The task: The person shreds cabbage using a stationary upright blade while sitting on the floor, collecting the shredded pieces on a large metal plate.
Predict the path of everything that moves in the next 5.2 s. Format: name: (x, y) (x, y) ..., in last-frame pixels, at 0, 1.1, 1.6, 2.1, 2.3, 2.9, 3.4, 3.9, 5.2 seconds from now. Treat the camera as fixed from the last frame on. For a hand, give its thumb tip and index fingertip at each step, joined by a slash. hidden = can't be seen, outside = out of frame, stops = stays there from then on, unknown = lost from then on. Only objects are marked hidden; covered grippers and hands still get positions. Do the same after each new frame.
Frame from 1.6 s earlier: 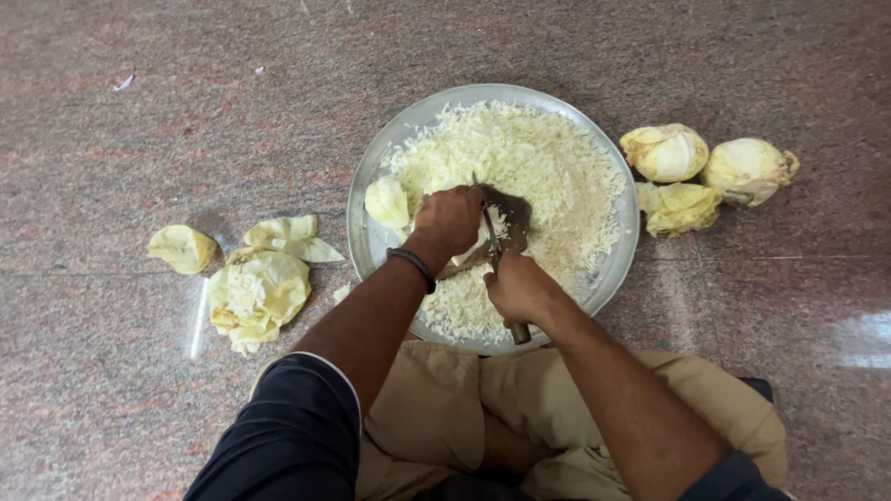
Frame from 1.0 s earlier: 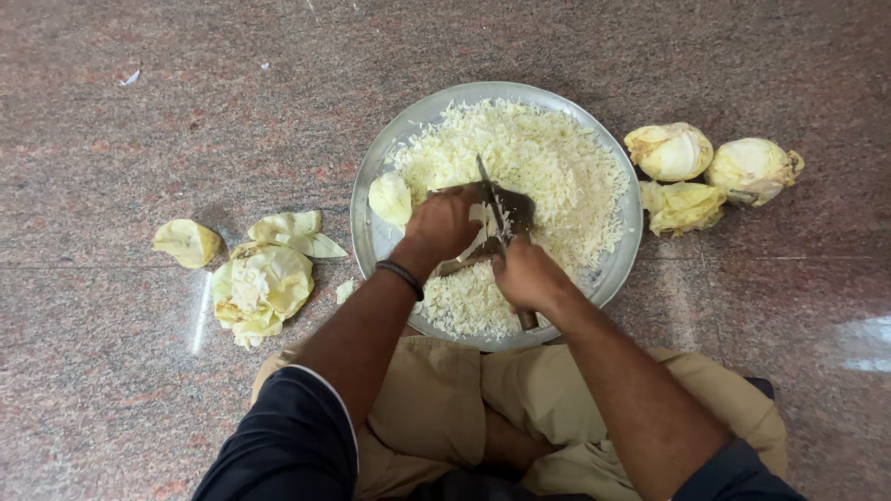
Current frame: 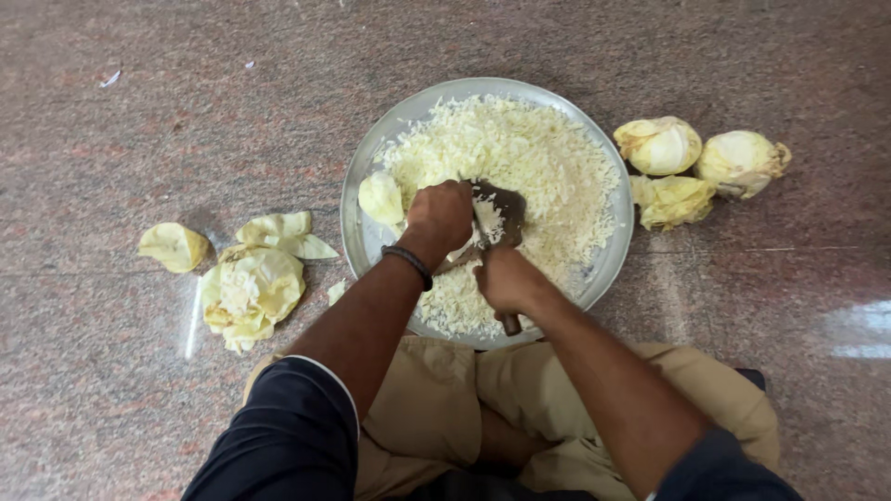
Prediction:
knife with wooden handle: (484, 250) (479, 249) (515, 227) (499, 243) (507, 243) (494, 241) stops
left hand: (462, 210)/(458, 197) (466, 205)/(460, 195) (465, 244)/(444, 203) (460, 215)/(455, 191) (468, 213)/(458, 196) (462, 207)/(460, 196) (460, 208)/(457, 199) (461, 212)/(456, 198) (450, 223)/(442, 204)
right hand: (474, 273)/(488, 286) (467, 276)/(481, 281) (507, 256)/(521, 254) (512, 278)/(525, 245) (512, 278)/(522, 254) (506, 275)/(519, 253) (506, 278)/(518, 254) (495, 273)/(507, 259) (516, 285)/(525, 271)

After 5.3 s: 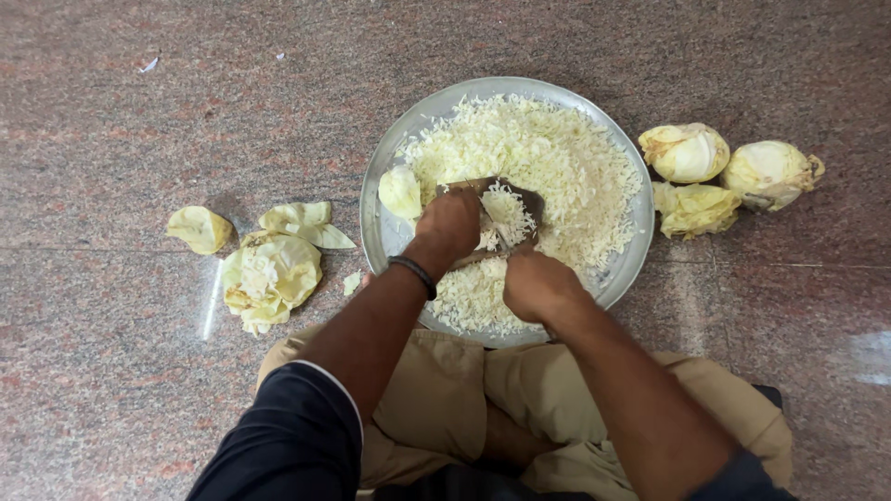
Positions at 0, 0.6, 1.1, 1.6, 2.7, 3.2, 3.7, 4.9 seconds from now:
right hand: (518, 279)/(528, 260) (504, 274)/(530, 255) (505, 283)/(517, 281) (517, 301)/(524, 290) (521, 271)/(542, 259) (515, 284)/(523, 271) (518, 284)/(528, 277) (510, 284)/(520, 275)

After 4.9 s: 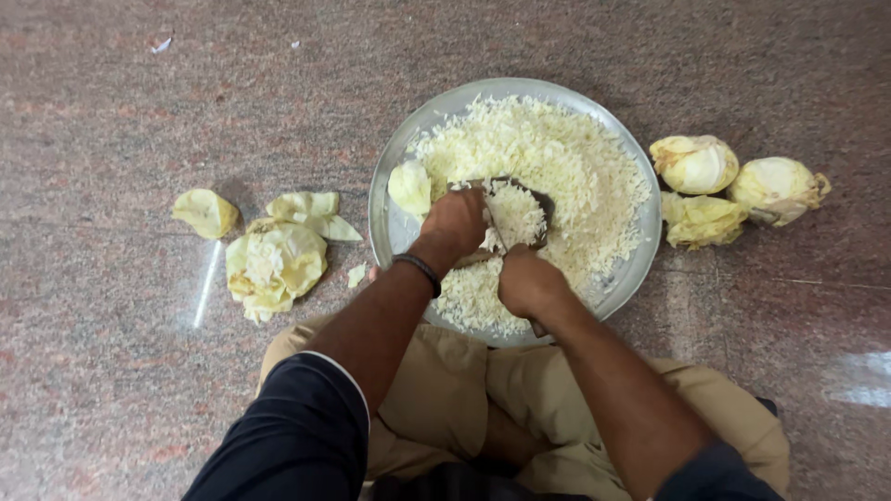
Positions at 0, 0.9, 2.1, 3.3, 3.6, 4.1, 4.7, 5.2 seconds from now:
left hand: (483, 220)/(474, 205) (479, 222)/(471, 214) (478, 226)/(469, 218) (472, 230)/(465, 220) (473, 230)/(467, 225) (472, 226)/(467, 218) (471, 230)/(465, 219) (468, 232)/(461, 224)
right hand: (518, 287)/(527, 280) (521, 287)/(531, 266) (492, 276)/(512, 267) (519, 285)/(526, 270) (514, 287)/(519, 272) (516, 288)/(526, 266) (499, 284)/(514, 279) (503, 292)/(518, 267)

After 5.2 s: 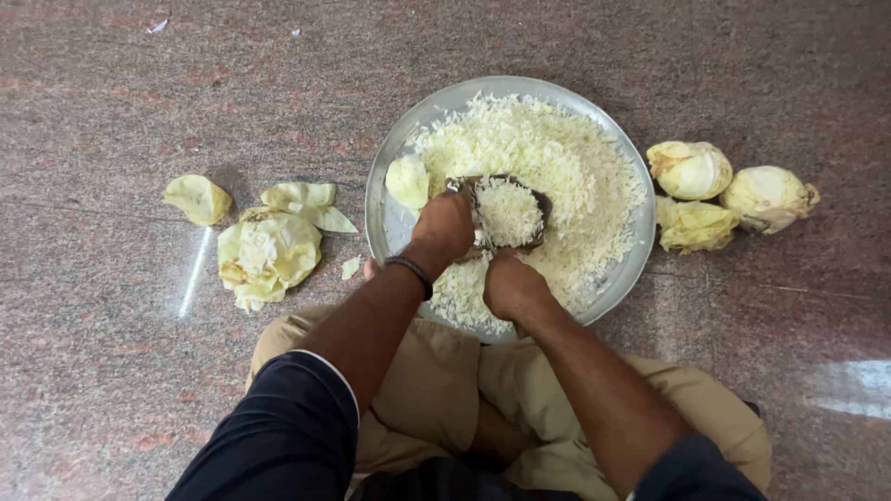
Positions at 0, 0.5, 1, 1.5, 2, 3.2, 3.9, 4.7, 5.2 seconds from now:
knife with wooden handle: (489, 249) (499, 246) (495, 248) (493, 244) (490, 245) (492, 246) (505, 238) (499, 256) (487, 254)
right hand: (499, 286)/(515, 262) (512, 285)/(522, 270) (507, 286)/(514, 274) (514, 287)/(520, 274) (509, 284)/(516, 266) (506, 277)/(507, 267) (505, 264)/(514, 275) (505, 289)/(515, 272) (495, 286)/(509, 261)

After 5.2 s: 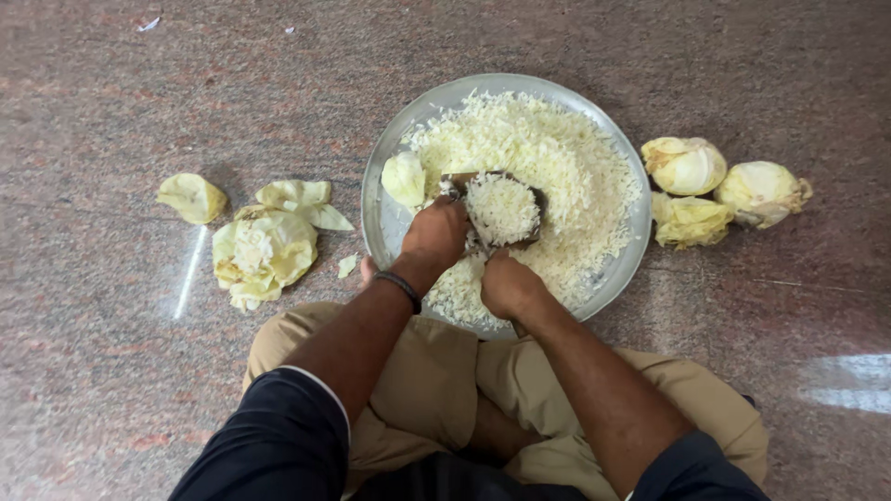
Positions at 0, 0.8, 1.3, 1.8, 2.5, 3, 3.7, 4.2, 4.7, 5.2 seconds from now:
knife with wooden handle: (484, 250) (482, 246) (498, 239) (493, 251) (489, 250) (495, 242) (490, 257) (501, 242) (492, 252) (491, 252)
left hand: (463, 228)/(455, 219) (461, 228)/(455, 218) (469, 234)/(470, 230) (468, 222)/(463, 219) (462, 222)/(461, 224) (467, 228)/(468, 231) (470, 230)/(465, 229) (473, 228)/(471, 226) (461, 227)/(464, 225) (459, 222)/(458, 223)
right hand: (493, 282)/(507, 257) (492, 281)/(509, 264) (494, 263)/(506, 272) (507, 283)/(517, 266) (499, 281)/(513, 264) (490, 268)/(497, 279) (483, 279)/(498, 280) (502, 270)/(519, 259) (497, 283)/(508, 270) (493, 279)/(512, 262)

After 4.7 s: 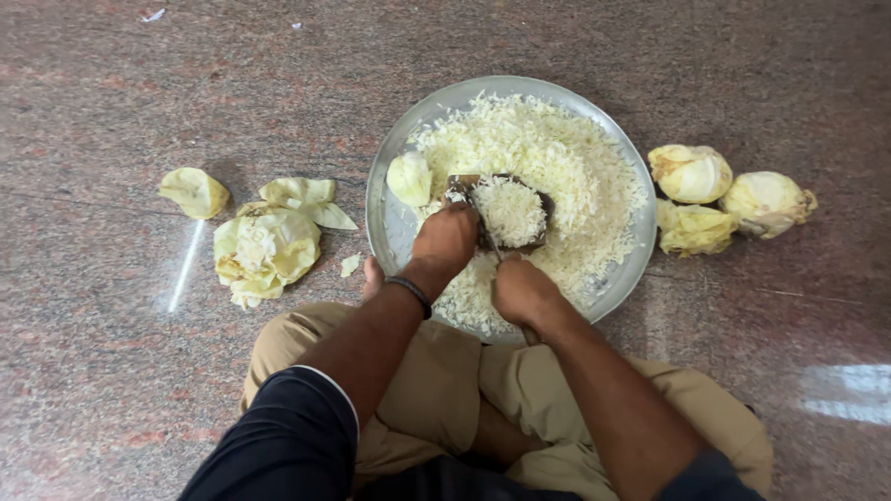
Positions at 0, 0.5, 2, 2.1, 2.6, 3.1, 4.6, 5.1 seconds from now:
knife with wooden handle: (497, 253) (496, 253) (534, 245) (547, 239) (546, 247) (559, 230) (531, 264) (498, 262)
pale peeled cabbage wedge: (409, 180) (409, 180) (409, 180) (409, 180) (409, 180) (409, 180) (427, 175) (420, 161)
left hand: (466, 227)/(469, 225) (464, 222)/(463, 222) (448, 193)/(443, 186) (467, 224)/(463, 221) (477, 253)/(471, 252) (476, 237)/(463, 239) (438, 210)/(416, 153) (437, 192)/(386, 162)
right hand: (501, 284)/(512, 271) (496, 280)/(516, 264) (545, 276)/(562, 274) (565, 271)/(579, 283) (559, 273)/(578, 275) (574, 249)/(586, 263) (523, 295)/(523, 307) (517, 296)/(522, 310)

